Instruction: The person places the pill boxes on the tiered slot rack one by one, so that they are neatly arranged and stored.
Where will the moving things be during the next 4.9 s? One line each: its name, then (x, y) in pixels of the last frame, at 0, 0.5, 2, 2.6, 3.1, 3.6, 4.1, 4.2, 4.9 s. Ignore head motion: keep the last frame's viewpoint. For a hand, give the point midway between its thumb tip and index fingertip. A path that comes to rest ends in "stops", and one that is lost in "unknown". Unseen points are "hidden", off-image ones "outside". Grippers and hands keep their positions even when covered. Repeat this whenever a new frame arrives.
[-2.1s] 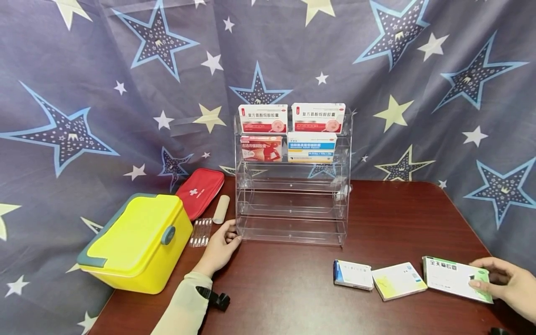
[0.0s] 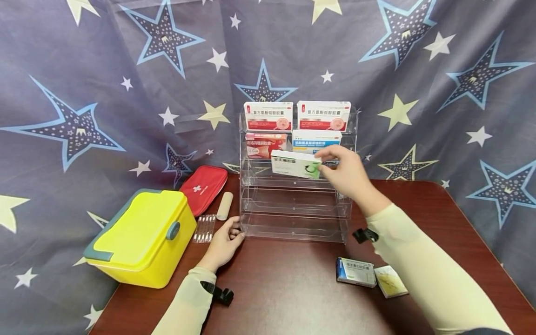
white and green pill box: (296, 165) (272, 172) (266, 175) stops
white and yellow pill box: (390, 282) (390, 282) (390, 282) (390, 282) (390, 282) (390, 282) (390, 282) (390, 282) (409, 274)
right hand: (313, 162) (286, 166) (279, 169) (279, 169) (305, 180) (391, 238) (406, 259) (405, 261) (408, 267)

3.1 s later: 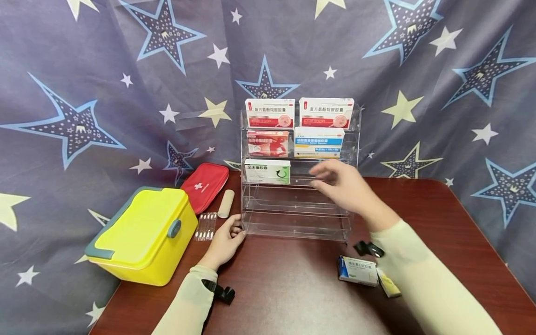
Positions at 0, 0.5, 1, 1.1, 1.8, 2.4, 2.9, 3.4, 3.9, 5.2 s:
white and yellow pill box: (389, 285) (389, 285) (389, 285) (389, 285) (413, 276) (415, 268) (415, 263) (413, 259) (412, 242) (324, 157)
right hand: (307, 179) (394, 238) (408, 259) (408, 260) (411, 266) (416, 257) (419, 253) (420, 251) (423, 241) (339, 155)

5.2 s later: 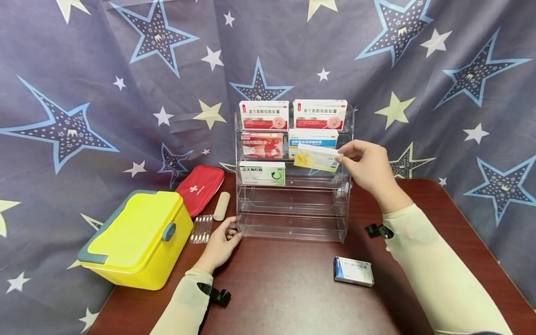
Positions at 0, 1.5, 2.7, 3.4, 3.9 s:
white and yellow pill box: (317, 158) (311, 176) stops
right hand: (333, 156) (325, 171) (366, 240) (362, 263) (362, 267)

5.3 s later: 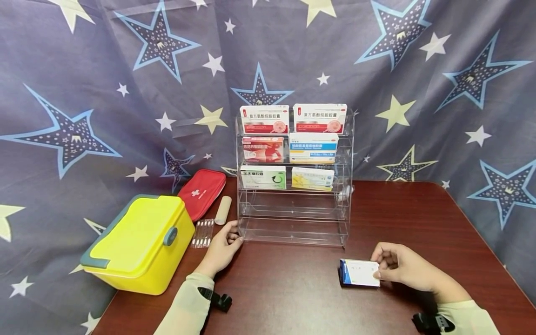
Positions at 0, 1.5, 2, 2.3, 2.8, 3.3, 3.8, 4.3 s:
small white and blue pill box: (360, 273) (356, 238) (295, 199) (272, 198) (263, 202) (261, 204) stops
right hand: (369, 268) (364, 235) (303, 199) (279, 197) (269, 201) (266, 202) stops

